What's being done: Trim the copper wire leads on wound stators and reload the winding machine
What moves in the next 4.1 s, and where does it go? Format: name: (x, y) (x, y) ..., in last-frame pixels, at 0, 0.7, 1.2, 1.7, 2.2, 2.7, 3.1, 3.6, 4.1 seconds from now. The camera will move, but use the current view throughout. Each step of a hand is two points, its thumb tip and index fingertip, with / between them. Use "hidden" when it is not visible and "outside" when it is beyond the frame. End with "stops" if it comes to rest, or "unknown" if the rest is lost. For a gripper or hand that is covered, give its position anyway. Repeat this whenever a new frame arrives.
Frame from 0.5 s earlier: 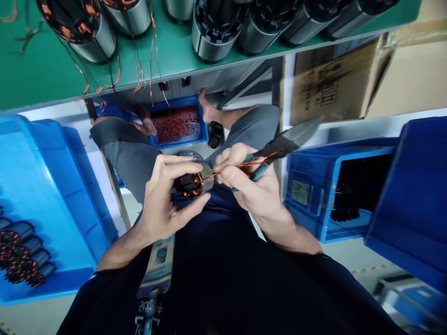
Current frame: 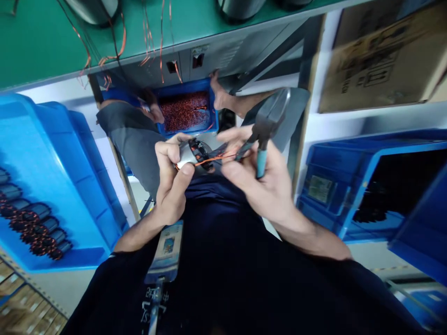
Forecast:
copper-wound stator: (196, 154) (179, 158) (173, 154) (173, 127) (173, 123) (188, 167) (181, 164) (184, 163) (179, 158)
blue-handled wire cutters: (264, 130) (203, 178) (192, 161) (185, 128) (179, 112) (204, 168) (212, 174) (217, 173) (207, 162)
left hand: (189, 167)/(181, 161) (186, 170)/(181, 160) (176, 160)/(174, 154) (174, 119)/(170, 121) (183, 123)/(174, 120) (177, 175)/(192, 152) (183, 181)/(185, 146) (197, 183)/(187, 144) (176, 162)/(177, 142)
right hand: (223, 168)/(222, 151) (217, 189)/(196, 169) (194, 171)/(194, 165) (176, 125)/(183, 134) (174, 119)/(186, 127) (199, 191)/(201, 175) (224, 178)/(201, 157) (222, 176)/(202, 160) (215, 166)/(194, 149)

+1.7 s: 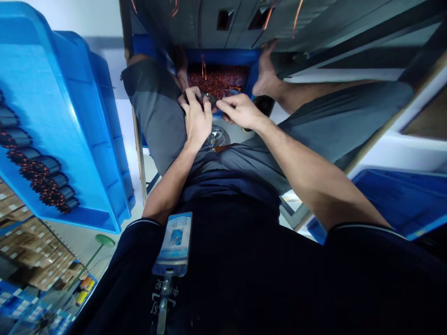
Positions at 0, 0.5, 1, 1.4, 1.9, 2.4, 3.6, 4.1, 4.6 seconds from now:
copper-wound stator: (205, 102) (210, 98) (233, 165) (237, 165) (243, 165) (236, 156) (239, 159) (246, 164) (236, 155)
blue-handled wire cutters: (225, 108) (232, 84) (295, 191) (323, 211) (319, 206) (305, 183) (322, 189) (343, 200) (304, 185)
left hand: (210, 92)/(204, 93) (224, 101)/(211, 94) (222, 174)/(238, 145) (237, 190)/(243, 139) (252, 195)/(255, 139) (231, 161)/(239, 132) (246, 171)/(245, 149) (249, 180)/(239, 161) (246, 190)/(219, 152)
right hand: (211, 101)/(215, 114) (217, 92)/(224, 106) (240, 199)/(242, 178) (272, 189)/(260, 158) (270, 185)/(255, 161) (263, 171)/(250, 145) (265, 176)/(255, 146) (275, 176)/(260, 151) (237, 188)/(239, 163)

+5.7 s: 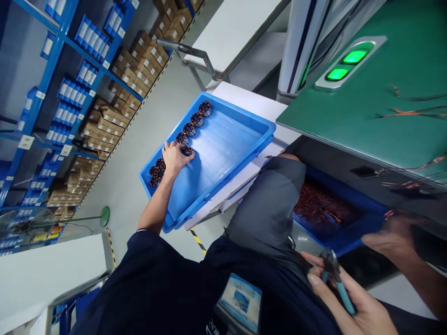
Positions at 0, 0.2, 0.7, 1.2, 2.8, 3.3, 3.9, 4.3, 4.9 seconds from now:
copper-wound stator: hidden hidden outside hidden (389, 268) outside (386, 251) (334, 213) (393, 273)
blue-handled wire cutters: (334, 274) (325, 271) (327, 283) outside outside outside (379, 269) (352, 235) (432, 293)
left hand: (193, 153)/(185, 148) (187, 150)/(178, 143) (403, 163)/(429, 110) outside (373, 298)/(399, 308) outside/(435, 309) (385, 252)/(357, 237) (344, 211)/(330, 205) (386, 305)/(375, 248)
right hand: (305, 274)/(301, 252) (299, 275)/(296, 251) (306, 281)/(296, 259) (353, 322)/(351, 303) outside/(404, 325) outside/(419, 329) (359, 258)/(348, 259) (336, 220)/(339, 240) (385, 287)/(365, 273)

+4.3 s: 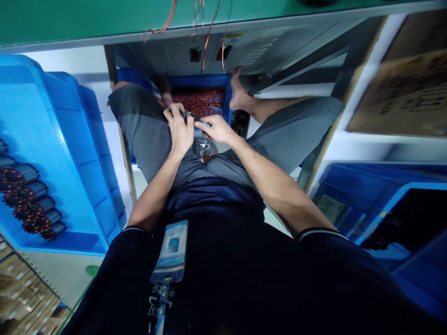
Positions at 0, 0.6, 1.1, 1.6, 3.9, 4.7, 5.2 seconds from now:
copper-wound stator: (186, 118) (199, 144) (205, 164) (201, 161) (192, 156) (202, 159) (47, 162)
blue-handled wire cutters: (203, 125) (222, 135) (242, 174) (304, 162) (229, 165) (226, 162) (227, 153)
left hand: (191, 111)/(184, 114) (216, 162)/(193, 132) (204, 176)/(213, 147) (207, 174)/(200, 140) (200, 166)/(189, 140) (191, 153)/(195, 150) (70, 169)/(29, 146)
right hand: (189, 123)/(204, 133) (204, 156)/(206, 150) (214, 196)/(212, 173) (226, 167)/(219, 147) (225, 164)/(205, 136) (219, 162)/(200, 146) (219, 158)/(213, 143)

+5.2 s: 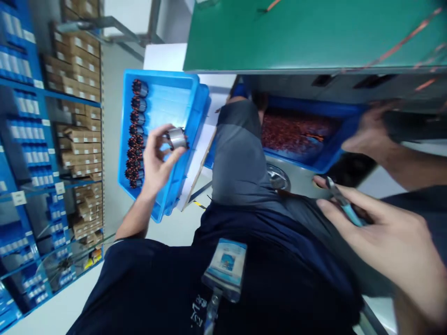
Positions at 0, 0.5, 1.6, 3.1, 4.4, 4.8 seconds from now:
copper-wound stator: (176, 139) (142, 129) (145, 126) stops
copper-wound stator: hidden outside (357, 24) (304, 175) (299, 139) (283, 131)
blue-handled wire cutters: (342, 202) (302, 198) (360, 226) (372, 257) (329, 163) (311, 148)
left hand: (188, 149)/(173, 125) (152, 130)/(144, 122) unknown
right hand: (324, 202)/(322, 180) (284, 200)/(282, 189) (342, 219)/(329, 199) (355, 256)/(340, 237) (320, 146)/(311, 170) (302, 131)/(297, 153)

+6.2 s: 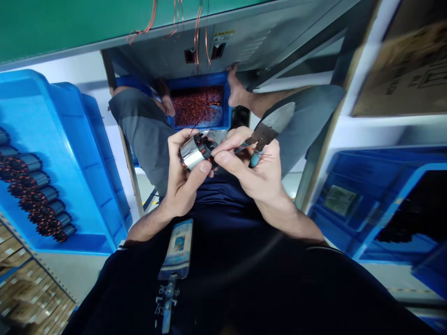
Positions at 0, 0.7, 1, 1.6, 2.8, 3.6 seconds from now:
blue-handled wire cutters: (262, 138) (237, 174) (231, 166) (231, 161) (237, 161) (221, 150)
left hand: (206, 168)/(199, 135) (202, 177)/(197, 137) (199, 165)/(193, 136) (193, 152)/(190, 134) (208, 166)/(200, 153) (186, 137)/(185, 142)
right hand: (212, 155)/(209, 151) (233, 174)/(207, 150) (218, 168)/(201, 152) (224, 162)/(201, 135) (234, 162)/(207, 136) (216, 154)/(193, 133)

